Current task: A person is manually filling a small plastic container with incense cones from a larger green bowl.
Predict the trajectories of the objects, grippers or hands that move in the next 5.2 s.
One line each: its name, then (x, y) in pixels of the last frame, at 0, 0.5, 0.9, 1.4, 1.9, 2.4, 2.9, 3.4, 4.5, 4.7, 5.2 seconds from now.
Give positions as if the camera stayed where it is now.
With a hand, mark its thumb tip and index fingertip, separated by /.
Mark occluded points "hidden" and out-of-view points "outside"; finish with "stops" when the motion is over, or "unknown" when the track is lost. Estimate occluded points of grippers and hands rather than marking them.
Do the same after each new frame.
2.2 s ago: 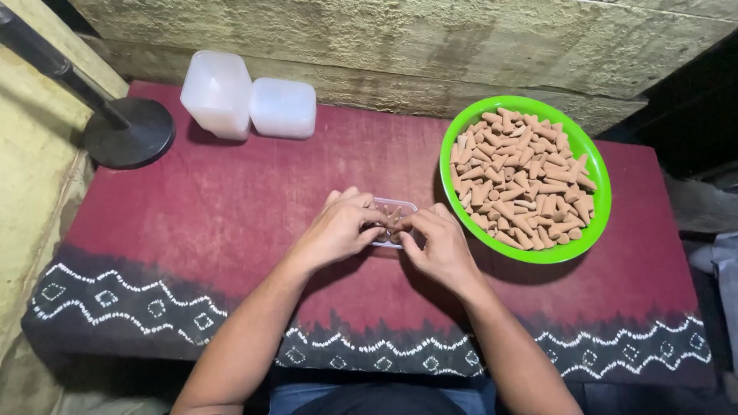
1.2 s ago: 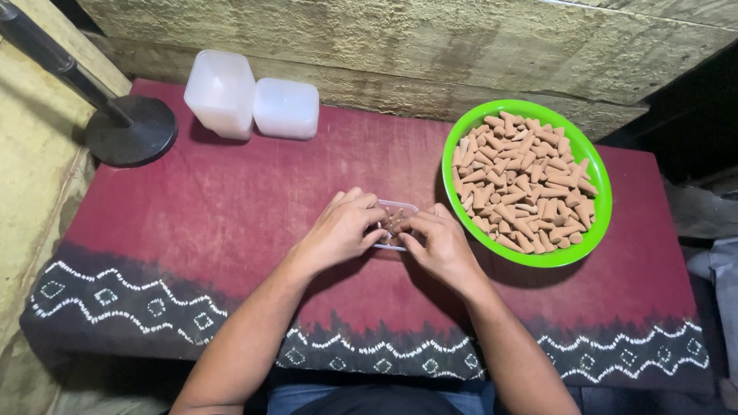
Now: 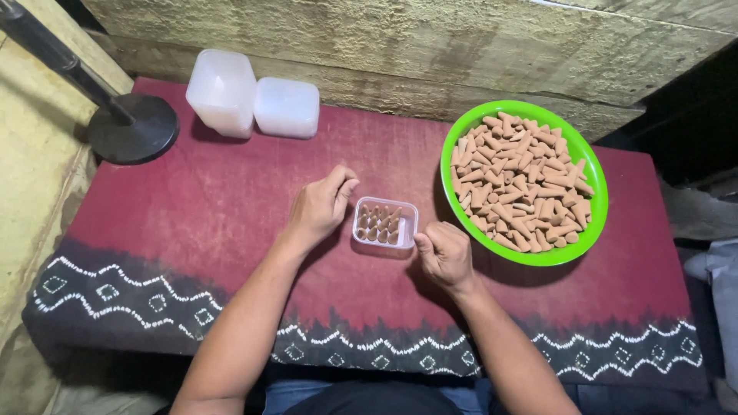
left hand: (354, 184)/(354, 186) (340, 174)/(345, 177) (334, 179)/(346, 173) (339, 181)/(349, 176) (357, 192)/(368, 197) (357, 196)/(360, 204) (358, 196)/(357, 206) (338, 178)/(333, 191) (345, 189)/(344, 195) stops
right hand: (416, 236)/(428, 254) (419, 226)/(415, 207) (430, 218)/(425, 199) (432, 213)/(425, 197) (422, 218)/(419, 198) (396, 252)/(406, 187) (397, 252)/(404, 187) (444, 274)/(433, 224) (556, 162)/(536, 178) (531, 180)/(511, 173) (500, 211)/(507, 197)

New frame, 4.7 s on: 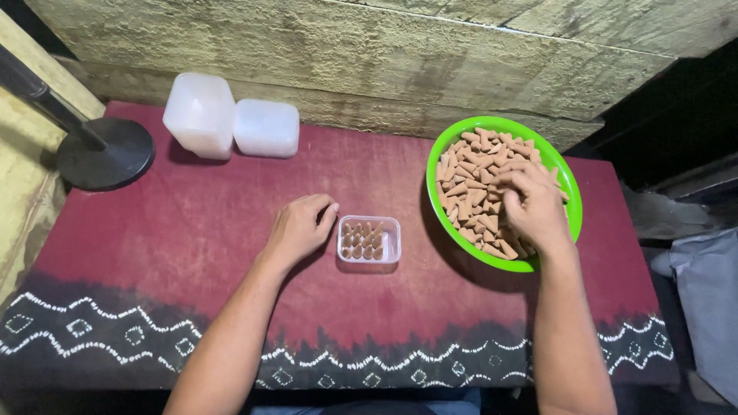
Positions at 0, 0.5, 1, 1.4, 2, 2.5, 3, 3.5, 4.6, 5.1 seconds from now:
brown incense cone: hidden hidden (540, 174) (546, 178) (549, 178) (555, 169) (506, 192) (499, 195) (410, 247) (407, 244)
brown incense cone: hidden hidden hidden hidden hidden (463, 172) (499, 183) (498, 188) (396, 212) (394, 218)
left hand: (332, 209)/(331, 215) (332, 209)/(332, 216) (333, 208)/(334, 215) (384, 203)/(392, 202) (491, 217)/(487, 208) (464, 177)/(456, 163) (490, 182)/(497, 160) (496, 195)/(502, 172) (395, 219)/(402, 207) (391, 229)/(391, 220)
right hand: (509, 193)/(490, 187) (482, 224)/(488, 210) (544, 173)/(556, 166) (551, 173)/(546, 169) (548, 178)/(544, 170) (551, 173)/(552, 158) (507, 193)/(515, 178) (506, 198)/(515, 184) (404, 251)/(402, 239) (408, 244)/(407, 236)

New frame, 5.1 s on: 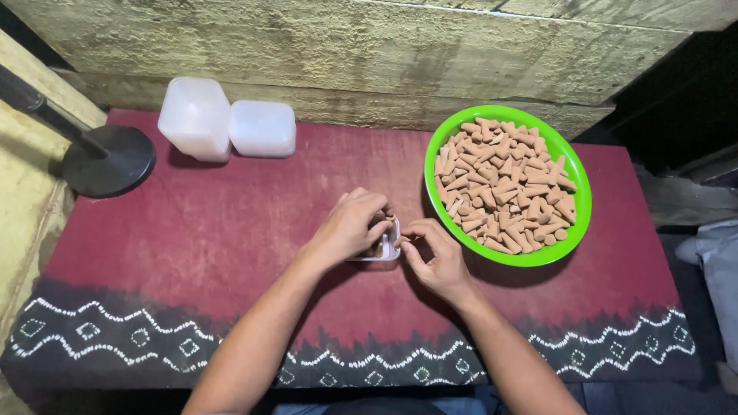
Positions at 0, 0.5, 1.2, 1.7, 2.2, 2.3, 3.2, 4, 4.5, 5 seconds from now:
brown incense cone: (401, 241) (399, 239) (399, 240) (399, 240) (399, 238) (395, 234) (386, 245) (387, 242) (384, 246) (381, 246)
left hand: (387, 226)/(387, 217) (389, 230)/(387, 219) (389, 229)/(387, 221) (388, 225)/(386, 221) (372, 209)/(373, 207) (364, 210)/(366, 207) (369, 225)/(371, 215) (372, 237)/(378, 226) (373, 238)/(386, 225) (371, 236)/(387, 224)
right hand: (403, 242)/(401, 233) (399, 242)/(399, 232) (398, 242)/(401, 233) (398, 243)/(401, 235) (395, 241)/(399, 233) (392, 239)/(395, 231) (400, 243)/(395, 240) (408, 257)/(397, 254) (403, 259)/(393, 253) (396, 265)/(393, 256)

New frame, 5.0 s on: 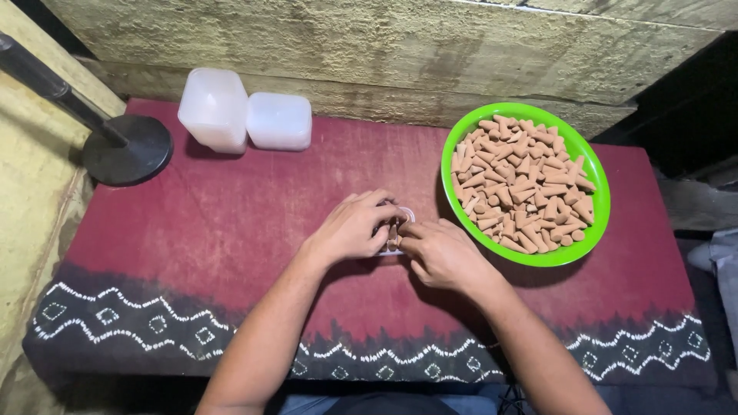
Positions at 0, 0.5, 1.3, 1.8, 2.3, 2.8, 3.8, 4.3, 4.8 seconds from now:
left hand: (387, 231)/(403, 220) (388, 231)/(400, 221) (386, 231)/(402, 220) (388, 230)/(397, 224) (391, 229)/(392, 226) (388, 230)/(394, 225) (389, 226)/(393, 217) (346, 186)/(361, 180) (345, 178)/(359, 181)
right hand: (411, 260)/(408, 252) (411, 262)/(409, 254) (415, 263)/(412, 255) (419, 254)/(416, 248) (407, 236)/(411, 232) (404, 231)/(402, 221) (406, 234)/(413, 229) (470, 226)/(458, 226) (496, 195)/(486, 178)

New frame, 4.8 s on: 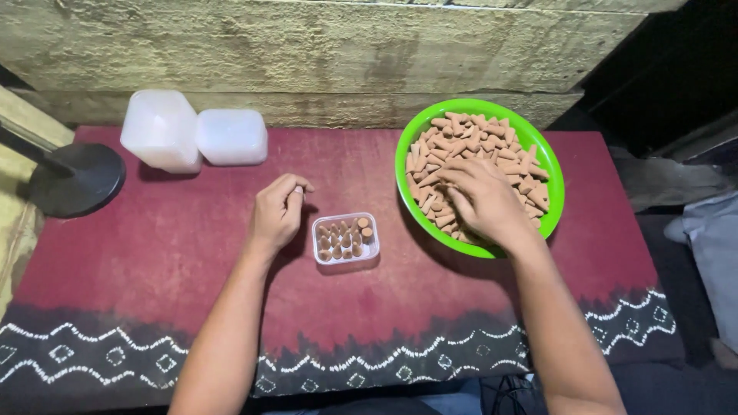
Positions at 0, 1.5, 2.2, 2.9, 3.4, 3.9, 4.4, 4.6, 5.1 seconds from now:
brown incense cone: hidden hidden hidden hidden (426, 151) (445, 146) (447, 149) stops
left hand: (299, 188)/(314, 189) (469, 189)/(462, 175) (449, 156)/(448, 154) (446, 165)/(446, 158) (427, 147)/(429, 138) (446, 153)/(449, 139) (444, 148)/(453, 138) stops
right hand: (450, 191)/(439, 175) (499, 165)/(489, 158) (482, 175)/(478, 159) (466, 182)/(455, 164) (475, 185)/(468, 171) (492, 174)/(484, 171) (465, 158)/(465, 144) stops

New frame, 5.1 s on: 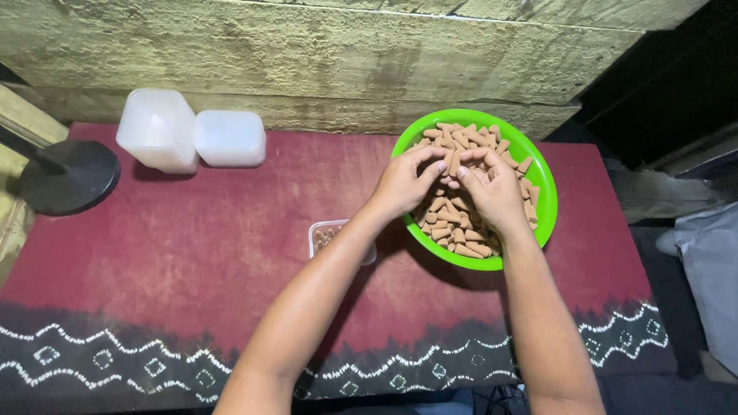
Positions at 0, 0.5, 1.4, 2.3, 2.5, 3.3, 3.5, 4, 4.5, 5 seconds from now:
brown incense cone: (446, 161) (447, 162) (383, 144) (284, 217) (287, 215) (270, 214) (267, 216) (267, 220) (267, 221) (328, 235)
brown incense cone: (454, 164) (455, 164) (510, 145) (376, 249) (375, 247) (369, 243) (373, 248) (368, 252) (361, 255) (371, 249)
left hand: (446, 161)/(454, 151) (445, 163)/(453, 152) (381, 143)/(386, 135) (284, 220)/(291, 217) (285, 219)/(293, 215) (273, 217)/(275, 210) (270, 219)/(277, 214) (274, 224)/(268, 214) (278, 224)/(273, 213) (328, 245)/(327, 223)
right hand: (460, 169)/(460, 155) (459, 169)/(459, 156) (513, 150)/(512, 138) (377, 257)/(374, 248) (375, 254)/(372, 245) (375, 254)/(372, 245) (374, 255)/(371, 248) (371, 261)/(363, 246) (363, 256)/(361, 244) (373, 251)/(376, 234)

